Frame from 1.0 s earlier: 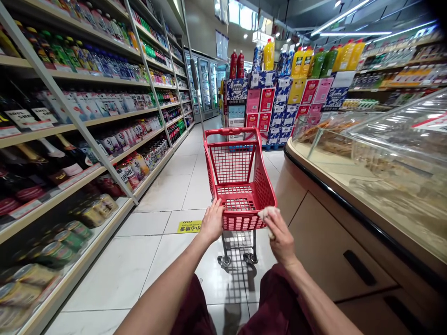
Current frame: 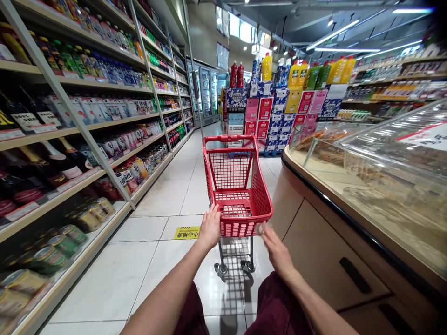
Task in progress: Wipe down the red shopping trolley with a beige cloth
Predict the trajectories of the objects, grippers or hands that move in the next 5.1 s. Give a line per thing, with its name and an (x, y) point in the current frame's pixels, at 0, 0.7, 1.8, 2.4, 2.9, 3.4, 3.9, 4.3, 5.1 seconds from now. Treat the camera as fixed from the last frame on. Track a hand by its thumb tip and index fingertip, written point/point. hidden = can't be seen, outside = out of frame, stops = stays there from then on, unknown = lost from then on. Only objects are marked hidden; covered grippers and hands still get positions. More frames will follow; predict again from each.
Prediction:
beige cloth: (261, 228) (235, 220) (268, 212) (242, 217) (269, 213) (251, 216) (256, 213) (267, 212) (269, 213)
left hand: (218, 223)/(223, 217) (218, 229)/(224, 219) (215, 229)/(224, 216) (219, 236)/(229, 216) (222, 236)/(230, 216) (222, 235)/(229, 217) (223, 235)/(229, 217) (223, 237)/(230, 217) (225, 238)/(230, 218)
right hand: (273, 243)/(262, 233) (245, 240)/(234, 231) (267, 225)/(256, 214) (257, 230)/(247, 218) (267, 230)/(257, 215) (264, 230)/(254, 215) (262, 229)/(253, 214) (268, 229)/(258, 214) (268, 230)/(260, 214)

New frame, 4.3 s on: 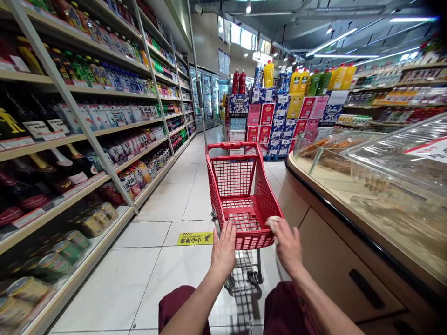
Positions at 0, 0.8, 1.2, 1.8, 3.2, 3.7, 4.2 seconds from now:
beige cloth: (273, 221) (276, 223) (263, 226) (271, 224) (274, 224) (272, 223) (291, 219)
left hand: (230, 247)/(236, 226) (232, 248)/(236, 228) (234, 249)/(236, 228) (235, 250)/(238, 228) (240, 253)/(243, 231) (236, 233)/(236, 234) (247, 235)/(252, 222)
right hand: (275, 239)/(265, 223) (275, 240)/(267, 223) (262, 243)/(253, 226) (274, 243)/(263, 227) (272, 240)/(263, 224) (279, 239)/(271, 223) (298, 241)/(288, 222)

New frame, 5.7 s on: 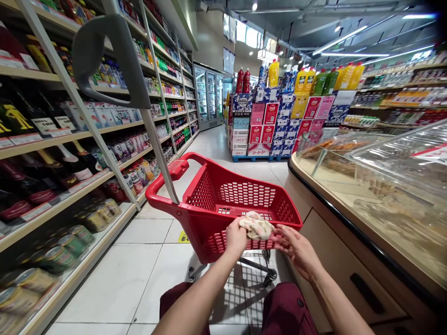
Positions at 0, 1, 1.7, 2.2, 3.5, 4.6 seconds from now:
beige cloth: (256, 226) (288, 219) (269, 212) (275, 211) (253, 216) (214, 206)
left hand: (246, 230)/(253, 223) (222, 213)/(224, 203) (222, 215)/(227, 208) (225, 222)/(228, 209) (230, 227)/(233, 209) (181, 212)/(181, 194)
right hand: (281, 229)/(277, 225) (290, 229)/(285, 213) (277, 222)/(268, 208) (280, 218)/(271, 206) (273, 224)/(261, 210) (223, 215)/(217, 202)

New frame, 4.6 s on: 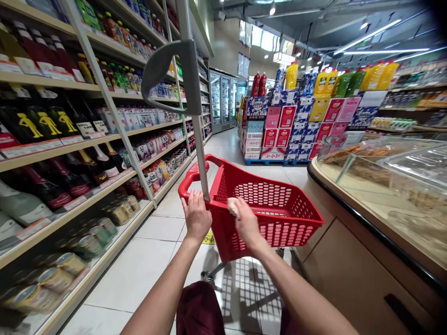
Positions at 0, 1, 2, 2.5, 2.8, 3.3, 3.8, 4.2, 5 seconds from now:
beige cloth: (233, 206) (241, 212) (203, 198) (216, 243) (223, 221) (237, 236) (262, 235) (271, 241) (297, 227)
left hand: (203, 210)/(203, 192) (199, 215)/(206, 195) (197, 216)/(204, 197) (195, 216)/(204, 197) (196, 216)/(205, 196) (200, 220)/(205, 198) (233, 220)/(238, 204) (242, 225)/(248, 208) (263, 232)/(269, 215)
right hand: (243, 216)/(236, 202) (248, 217)/(241, 204) (210, 191)/(194, 186) (220, 242)/(212, 236) (232, 228)/(224, 221) (243, 234)/(235, 226) (268, 237)/(260, 227) (278, 239)/(269, 230) (303, 238)/(295, 227)

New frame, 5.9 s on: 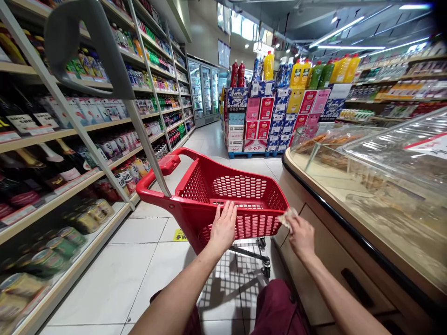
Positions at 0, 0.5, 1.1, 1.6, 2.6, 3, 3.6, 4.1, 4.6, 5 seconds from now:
red shopping trolley: (224, 202) (226, 202) (223, 205) (222, 209) (219, 213) (218, 208) (224, 204) (223, 201) stops
beige cloth: (288, 218) (262, 237) (234, 214) (219, 239) (173, 221) (203, 209) (257, 207) (259, 209) (285, 210) (280, 209)
left hand: (231, 224)/(236, 206) (228, 228)/(233, 210) (211, 237)/(218, 219) (192, 240)/(199, 220) (156, 240)/(159, 214) (179, 225)/(183, 201) (206, 222)/(210, 204) (212, 224)/(216, 204) (213, 225)/(216, 205) (215, 227)/(218, 206)
right hand: (296, 230)/(288, 221) (269, 235)/(261, 228) (241, 228)/(235, 222) (224, 232)/(215, 228) (180, 225)/(172, 219) (216, 211)/(207, 201) (257, 208)/(251, 201) (267, 220)/(260, 205) (281, 218)/(274, 205) (274, 218)/(268, 203)

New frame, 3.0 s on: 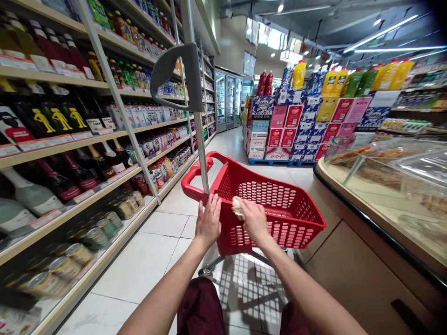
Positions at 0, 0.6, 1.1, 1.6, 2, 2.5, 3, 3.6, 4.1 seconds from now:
beige cloth: (237, 207) (290, 213) (291, 216) (320, 220) (315, 219) (308, 214) (289, 212) (276, 211) (287, 213)
left hand: (216, 220)/(221, 198) (239, 221)/(243, 204) (244, 224)/(248, 205) (245, 225)/(249, 206) (247, 226)/(251, 207) (249, 228)/(252, 207) (248, 228)/(252, 208) (249, 229)/(253, 208) (241, 223)/(245, 203)
right hand: (250, 212)/(241, 201) (290, 214)/(283, 207) (299, 228)/(292, 212) (316, 228)/(307, 214) (308, 226)/(301, 210) (302, 220)/(295, 210) (292, 220)/(284, 210) (285, 221)/(276, 209) (283, 219)/(275, 206)

